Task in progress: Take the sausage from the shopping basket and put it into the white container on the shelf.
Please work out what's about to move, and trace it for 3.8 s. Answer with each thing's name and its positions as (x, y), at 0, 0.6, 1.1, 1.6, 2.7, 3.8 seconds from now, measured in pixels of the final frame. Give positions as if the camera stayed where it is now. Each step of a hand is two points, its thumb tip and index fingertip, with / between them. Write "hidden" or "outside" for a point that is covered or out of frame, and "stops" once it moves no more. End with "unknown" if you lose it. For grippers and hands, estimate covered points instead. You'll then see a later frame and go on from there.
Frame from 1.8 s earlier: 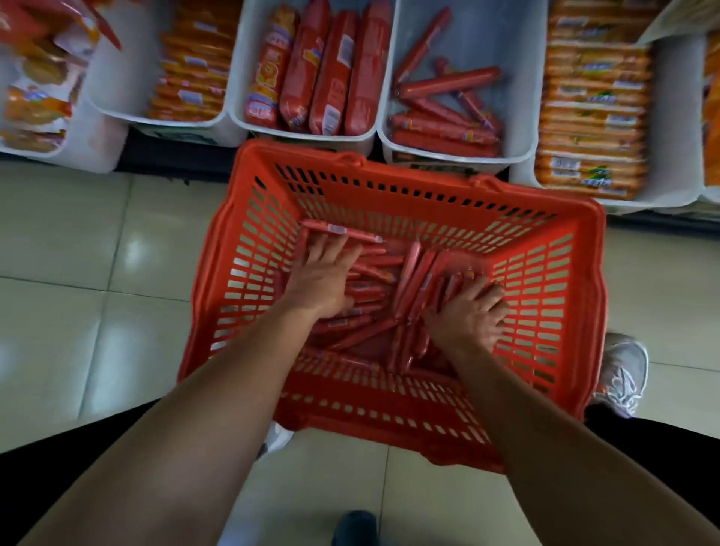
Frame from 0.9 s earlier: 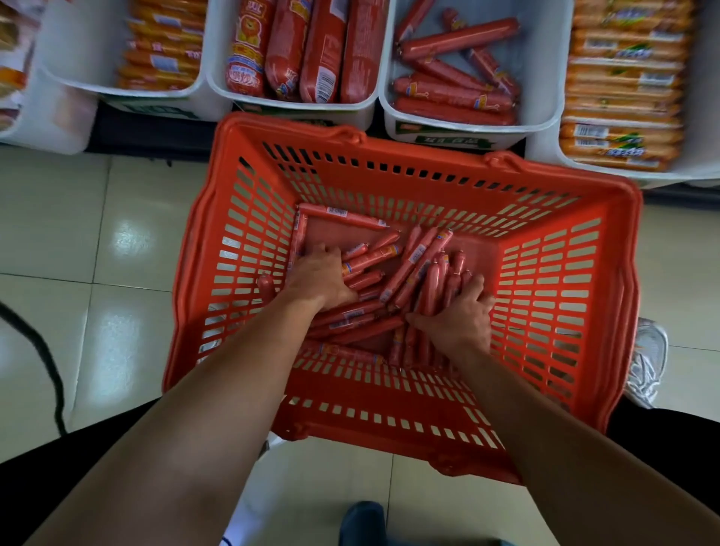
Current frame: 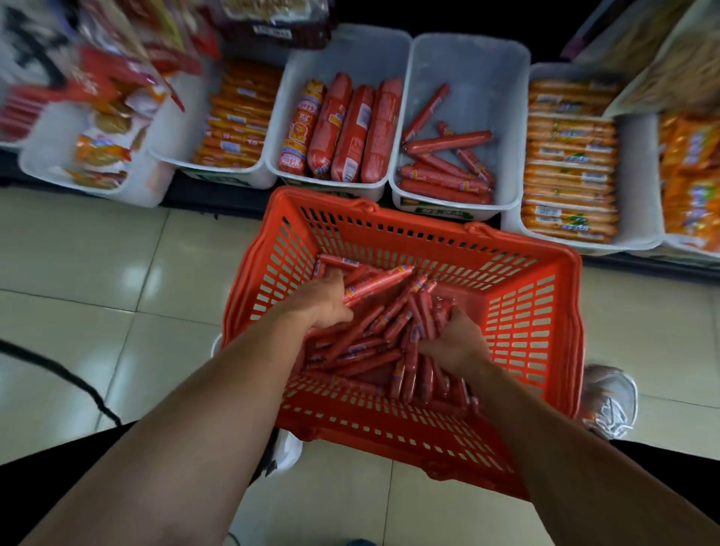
bunch of thin red sausages: (362, 288) (329, 146) (362, 78) (384, 90) (437, 155) (442, 132)
bunch of thin red sausages: (439, 324) (499, 193) (458, 114) (445, 169) (461, 186) (433, 174)
left hand: (351, 314)/(340, 281) (304, 203)/(287, 155) (354, 111)/(342, 79) (378, 119)/(368, 88) (441, 168)/(449, 118) (406, 131)/(418, 94)
right hand: (416, 345)/(439, 319) (470, 230)/(502, 176) (434, 138)/(457, 97) (462, 189)/(449, 150) (460, 155)/(455, 128) (437, 200)/(457, 165)

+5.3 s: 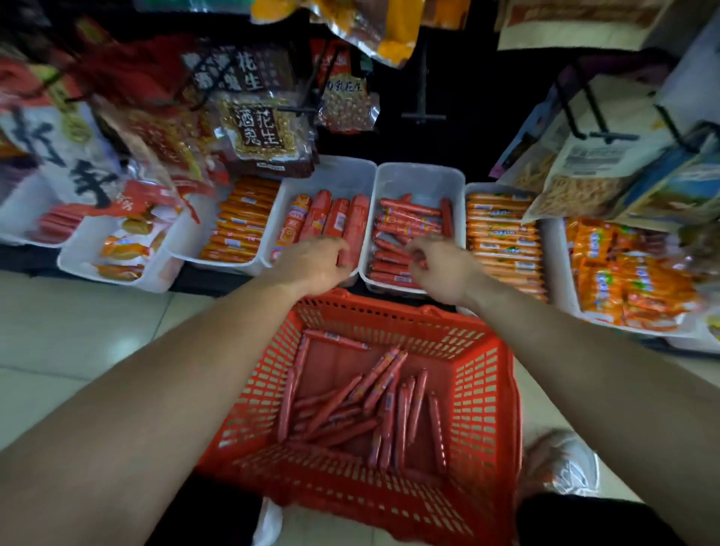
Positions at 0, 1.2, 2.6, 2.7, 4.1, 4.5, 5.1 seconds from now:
bunch of thin red sausages: (379, 377) (380, 374) (346, 357) (341, 351) (325, 211) stops
bunch of thin red sausages: (413, 414) (406, 402) (398, 382) (399, 380) (399, 237) (395, 243) (403, 256)
left hand: (351, 267)/(346, 257) (383, 396)/(361, 374) (349, 379)/(343, 365) (343, 378)/(337, 364) (333, 228)/(332, 211) stops
right hand: (413, 267)/(406, 254) (378, 414)/(413, 414) (386, 403)/(393, 395) (389, 403)/(396, 392) (411, 260)/(420, 232) (397, 251)/(405, 239) (398, 251)/(408, 247)

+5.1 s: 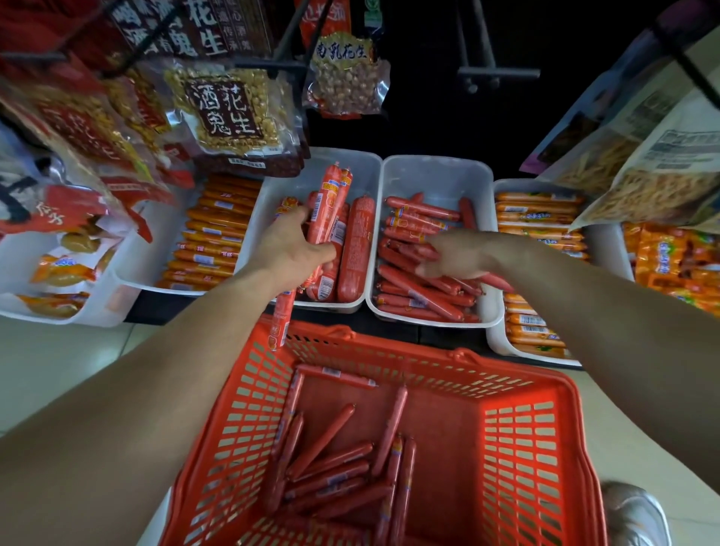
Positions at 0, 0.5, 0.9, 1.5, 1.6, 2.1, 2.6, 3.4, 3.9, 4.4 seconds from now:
bunch of thin red sausages: (323, 220) (368, 204) (479, 234) (421, 273) (421, 275) (421, 262) (426, 255) stops
bunch of thin red sausages: (428, 283) (428, 298) stops
bunch of thin red sausages: (306, 450) (306, 450) (306, 450) (306, 450) (306, 450) (306, 450) (306, 450) (306, 450) (306, 450) (324, 434)
left hand: (334, 248)/(331, 223) (371, 236)/(366, 214) (472, 262)/(484, 226) (417, 297)/(415, 253) (416, 293)/(424, 254) (410, 277)/(409, 226) (409, 265)/(410, 221) (355, 360)/(346, 328) (325, 476)/(299, 414) (332, 456)/(295, 403)
right hand: (416, 272)/(428, 266) (449, 246)/(448, 231) (525, 199)/(511, 186) (440, 268)/(450, 245) (434, 285)/(426, 228) (428, 285)/(437, 229) (436, 259)/(447, 223) (433, 338)/(436, 310) (399, 494)/(419, 485) (367, 465)/(411, 450)

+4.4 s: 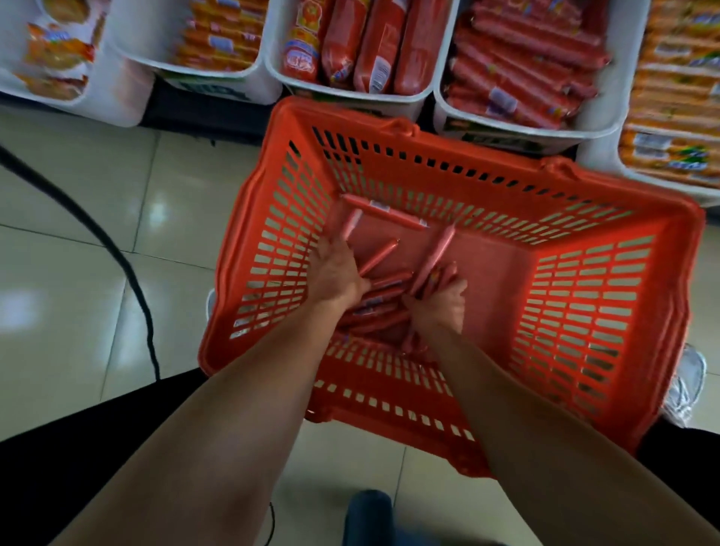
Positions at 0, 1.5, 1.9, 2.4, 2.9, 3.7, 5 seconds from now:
bunch of thin red sausages: (362, 265) (385, 267) (406, 188) outside outside outside outside
bunch of thin red sausages: (431, 287) (477, 260) (580, 165) (543, 22) (520, 77) stops
left hand: (370, 285)/(333, 233) (386, 303)/(376, 261) (408, 249)/(385, 182) (409, 27)/outside outside outside (442, 22)/outside
right hand: (403, 296)/(449, 288) (464, 286)/(469, 271) (562, 223)/(578, 188) (542, 57)/(550, 11) outside (583, 17)/outside (583, 19)/outside

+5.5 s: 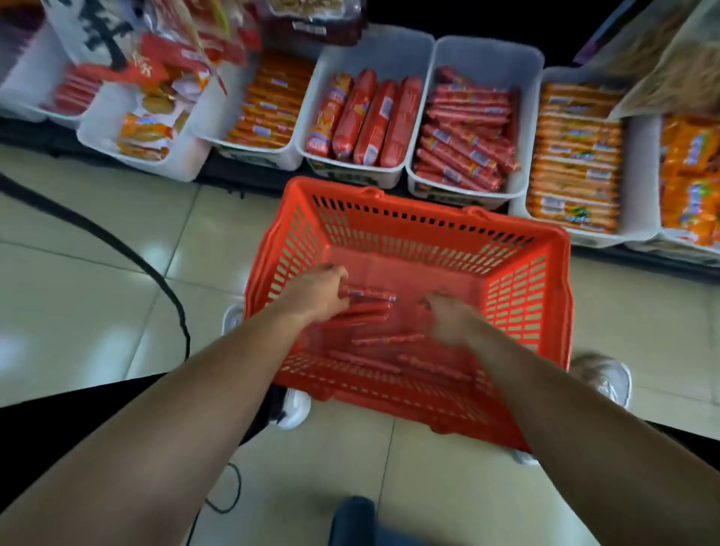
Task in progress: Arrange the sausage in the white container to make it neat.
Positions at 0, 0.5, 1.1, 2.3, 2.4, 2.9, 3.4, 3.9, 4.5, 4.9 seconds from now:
bunch of thin red sausages: (362, 306) (372, 304) (363, 286) (355, 273) (356, 272) (364, 269) (378, 172) (394, 70) (482, 72) (485, 107)
bunch of thin red sausages: (396, 355) (396, 354) (380, 330) (366, 342) (367, 343) (416, 314) (474, 213) (490, 106) (504, 109) hidden
left hand: (350, 302)/(344, 278) (350, 327)/(368, 281) (352, 306)/(350, 277) (346, 294)/(340, 268) (346, 293)/(341, 269) (352, 295)/(349, 265) (361, 217)/(352, 173) (373, 110)/(376, 63) (458, 105)/(467, 69) (464, 109)/(471, 85)
right hand: (415, 332)/(420, 304) (404, 359)/(417, 330) (397, 328)/(394, 313) (374, 366)/(379, 327) (378, 365)/(382, 329) (413, 331)/(429, 320) (491, 255)/(494, 221) (496, 137)/(502, 110) (545, 122)/(547, 113) (533, 108)/(532, 84)

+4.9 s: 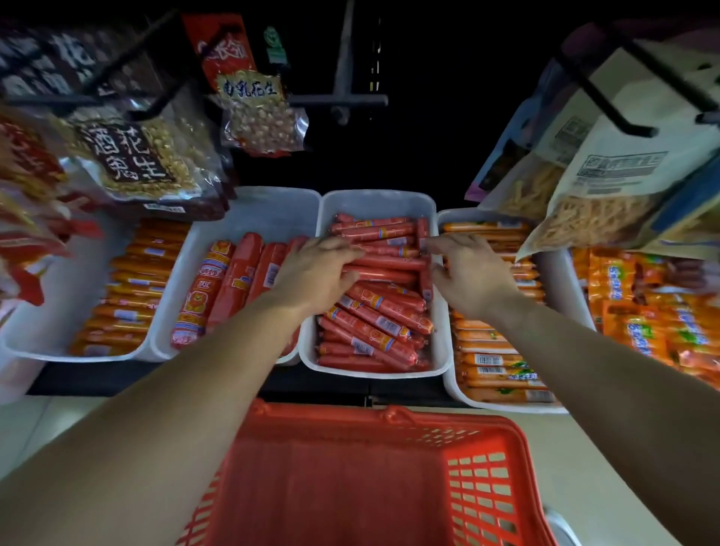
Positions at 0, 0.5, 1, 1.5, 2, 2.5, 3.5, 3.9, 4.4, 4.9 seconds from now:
thin red sausage: (424, 261) (426, 273) (431, 274) (428, 258) (375, 281) hidden hidden hidden hidden hidden
left hand: (360, 271)/(363, 242) (344, 278)/(353, 249) (348, 278)/(353, 245) (342, 293)/(342, 254) (348, 318)/(342, 256) (329, 303)/(328, 267) (316, 287)/(326, 284) (315, 287)/(325, 284) (315, 281)/(326, 274) (316, 284)/(325, 273)
right hand: (434, 263)/(427, 236) (417, 256)/(406, 236) (439, 258)/(421, 245) (449, 254)/(451, 237) (371, 351)/(392, 270) (369, 325)/(371, 256) (375, 303)/(367, 262) (345, 336)/(355, 287) (331, 348)/(342, 296) (364, 297)/(372, 248)

